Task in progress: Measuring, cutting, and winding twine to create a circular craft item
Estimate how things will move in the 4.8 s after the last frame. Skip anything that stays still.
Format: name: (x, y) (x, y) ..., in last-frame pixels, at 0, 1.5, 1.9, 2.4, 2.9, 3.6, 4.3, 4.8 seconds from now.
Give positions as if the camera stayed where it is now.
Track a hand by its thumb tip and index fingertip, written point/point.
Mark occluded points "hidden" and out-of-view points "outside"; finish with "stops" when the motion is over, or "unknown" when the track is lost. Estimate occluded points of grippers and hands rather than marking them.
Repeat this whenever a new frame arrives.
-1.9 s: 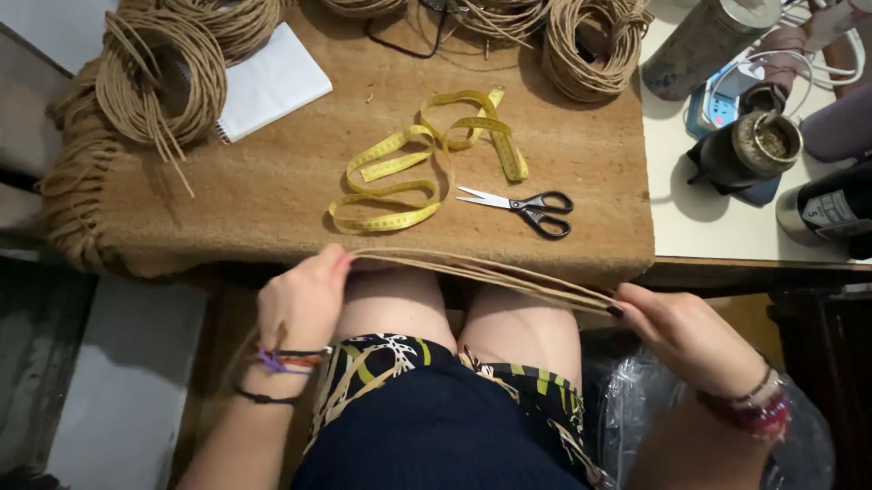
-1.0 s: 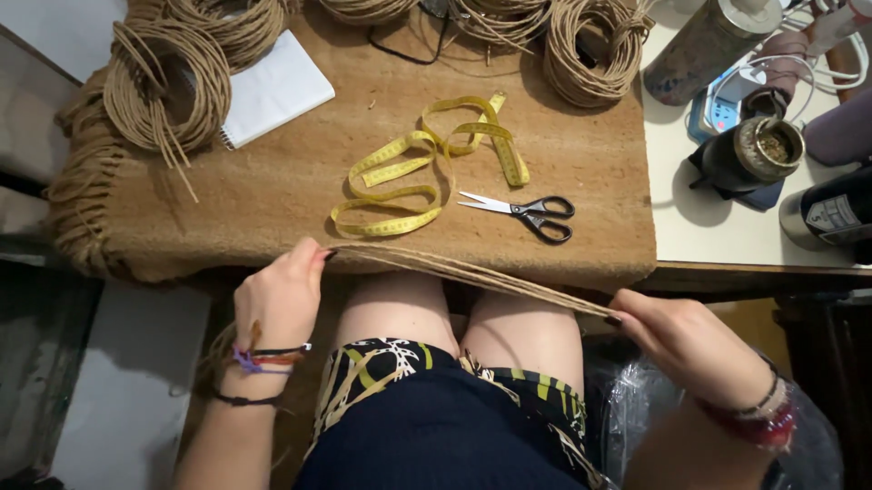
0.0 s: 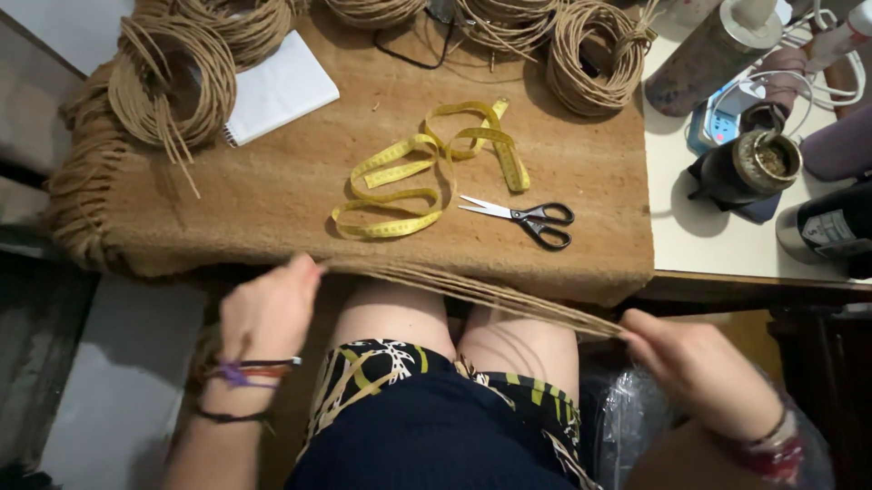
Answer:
bunch of brown twine strands: (473, 290) (458, 276) (485, 315) (449, 265) (466, 264) (466, 255) (456, 259) (477, 310)
left hand: (321, 271)/(301, 284) (370, 283)/(360, 287) (478, 321)/(467, 325) (427, 281)/(416, 289) (444, 283)/(439, 296) (407, 263)/(414, 266) (377, 257)/(380, 254) (468, 316)/(450, 320)
right hand: (627, 347)/(636, 352) (543, 304)/(540, 295) (506, 312)/(486, 306) (488, 307)/(493, 275) (495, 273)/(511, 260) (501, 303)/(508, 282) (520, 294)/(514, 294) (504, 314)/(475, 276)

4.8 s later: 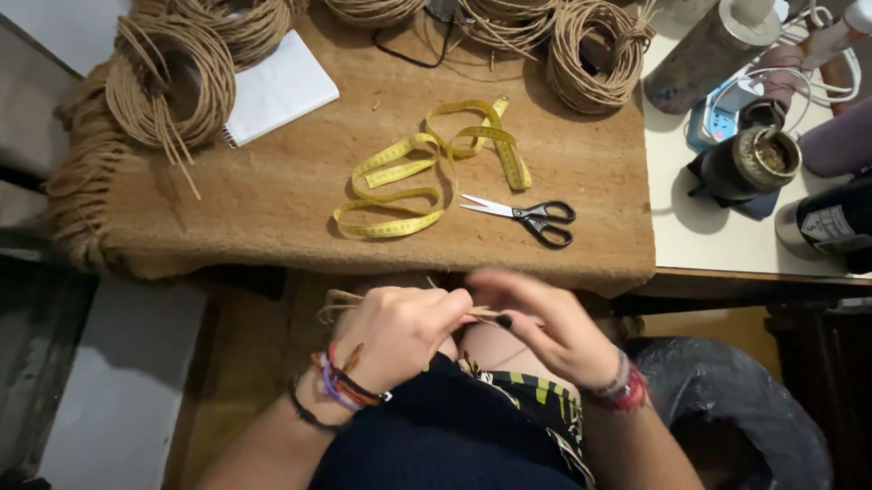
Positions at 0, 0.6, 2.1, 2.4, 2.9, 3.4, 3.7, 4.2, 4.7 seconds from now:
bunch of brown twine strands: (480, 313) (471, 296) (464, 274) (478, 311) (476, 316) (465, 274) (491, 330) (453, 267) (435, 234)
left hand: (471, 319)/(452, 323) (385, 289)/(370, 293) (404, 271)/(411, 271) (464, 329)/(457, 314) (466, 323)/(438, 291) (363, 282)/(351, 286) (493, 345)/(484, 327) (399, 288)/(387, 297) (361, 247)/(358, 247)
right hand: (507, 316)/(477, 278) (560, 331)/(567, 332) (513, 321)/(523, 297) (498, 312)/(477, 310) (526, 327)/(524, 334) (566, 314)/(567, 312) (493, 332)/(492, 328) (510, 315)/(533, 299) (495, 353)/(496, 354)

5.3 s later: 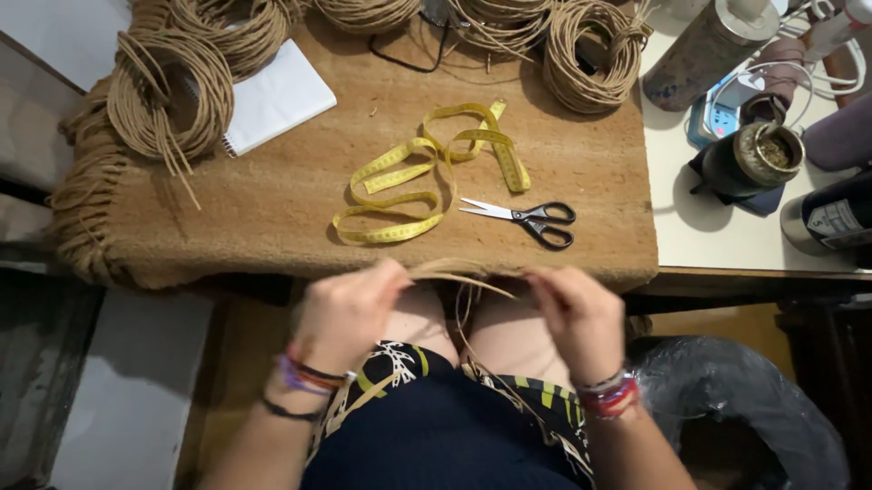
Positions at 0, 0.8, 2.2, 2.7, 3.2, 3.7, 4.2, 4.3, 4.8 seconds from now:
bunch of brown twine strands: (461, 272) (461, 289) (479, 308) (472, 288) (465, 288) (466, 301) (481, 307) (477, 318) (464, 282)
left hand: (402, 282)/(398, 290) (360, 285)/(350, 286) (472, 347)/(479, 275) (427, 299)/(431, 298) (427, 303)/(435, 301) (396, 302)/(398, 273) (403, 318)/(395, 318) (429, 333)/(437, 299) (433, 302)/(440, 309)
right hand: (532, 281)/(529, 277) (558, 313)/(557, 321) (482, 328)/(480, 325) (508, 298)/(503, 291) (483, 315)/(494, 250) (541, 321)/(540, 321) (550, 323)/(560, 322) (526, 326)/(543, 332) (551, 236)/(544, 201)

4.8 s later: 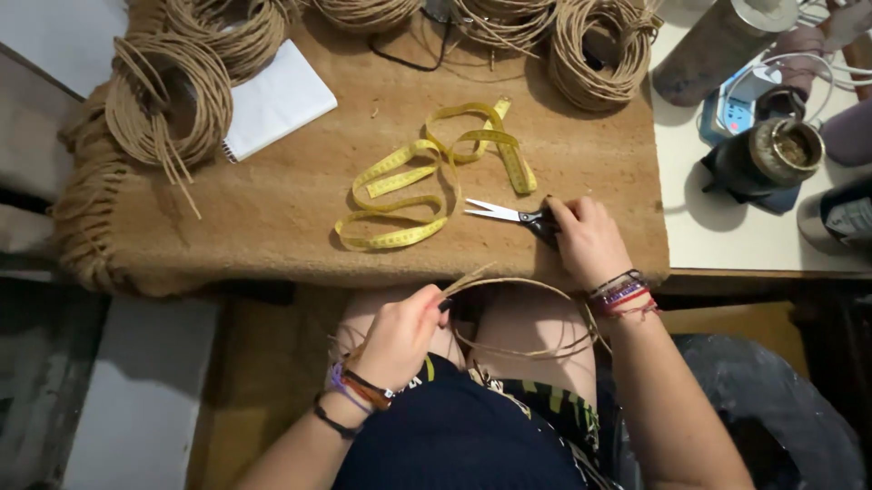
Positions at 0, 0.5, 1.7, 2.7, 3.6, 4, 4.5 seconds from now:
bunch of brown twine strands: (470, 289) (439, 275) (466, 304) (460, 291) (478, 300) (484, 307) (483, 341)
black-handled scissors: (529, 219) (557, 330) (496, 315) (523, 252) (530, 217) stops
left hand: (438, 309)/(446, 316) (399, 285)/(410, 281) (442, 328)/(448, 341) (441, 303)/(450, 305) (460, 324)/(469, 330) (465, 327)/(477, 342) (457, 346)/(466, 346)
right hand: (559, 238)/(551, 202) (550, 382)/(540, 324) (498, 362)/(474, 320) (509, 294)/(509, 267) (493, 304)/(492, 269) (502, 305)/(490, 283) (493, 345)/(512, 351)

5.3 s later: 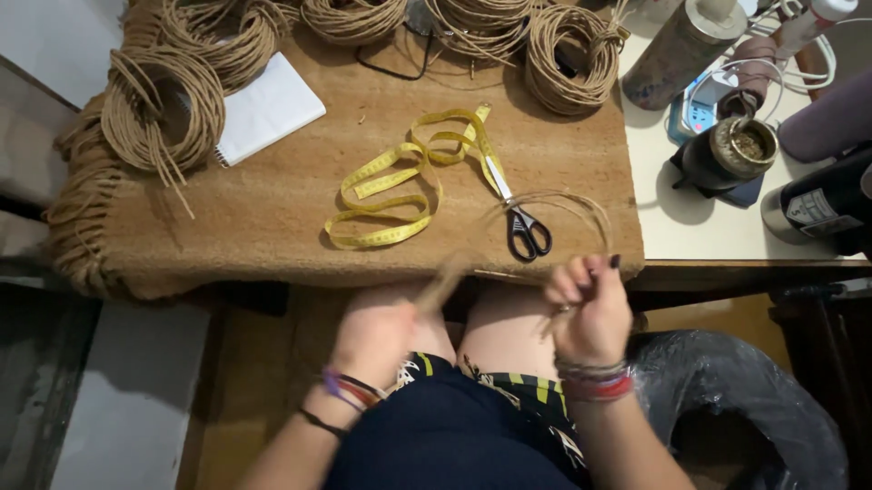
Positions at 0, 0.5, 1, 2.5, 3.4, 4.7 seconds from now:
bunch of brown twine strands: (525, 225) (498, 312) (486, 285) (546, 260) (566, 261) (549, 275)
left hand: (407, 321)/(407, 326) (367, 278)/(374, 283) (482, 389)/(463, 385) (413, 326)/(412, 317) (385, 304)/(383, 302) (459, 363)/(451, 364)
right hand: (609, 255)/(595, 276) (582, 301)/(561, 329) (487, 329)/(469, 321) (620, 259)/(614, 272) (656, 278)/(632, 289) (574, 308)/(572, 294)

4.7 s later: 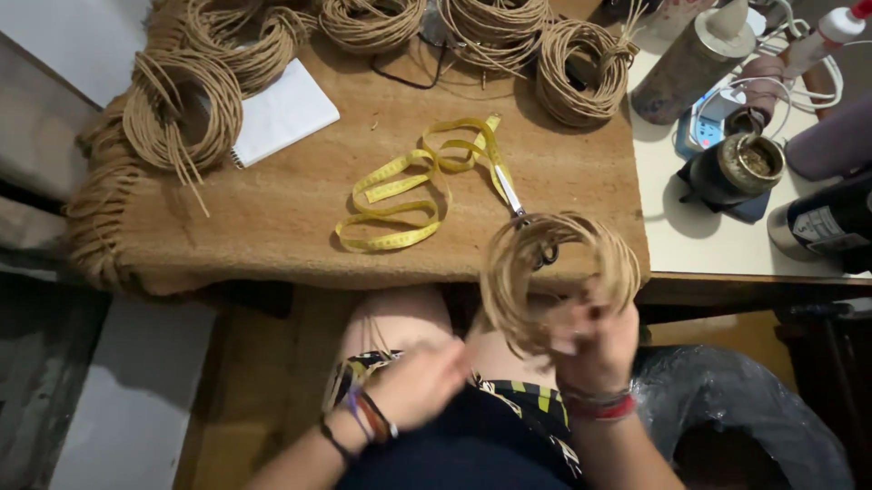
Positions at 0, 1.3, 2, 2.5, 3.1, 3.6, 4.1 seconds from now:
bunch of brown twine strands: (559, 282) (571, 272) (626, 264) (485, 345) (539, 305) (536, 307) (539, 328)
left hand: (467, 367)/(458, 368) (474, 394)/(470, 384) (475, 389)/(469, 381) (437, 329)/(413, 320) (350, 255)/(363, 255) (395, 281)/(387, 246) (420, 284)/(443, 275)
right hand: (584, 314)/(582, 301) (548, 305)/(543, 303) (574, 306)/(626, 305) (524, 389)/(504, 358) (558, 310)/(560, 304) (552, 312)/(555, 308) (572, 358)/(572, 359)

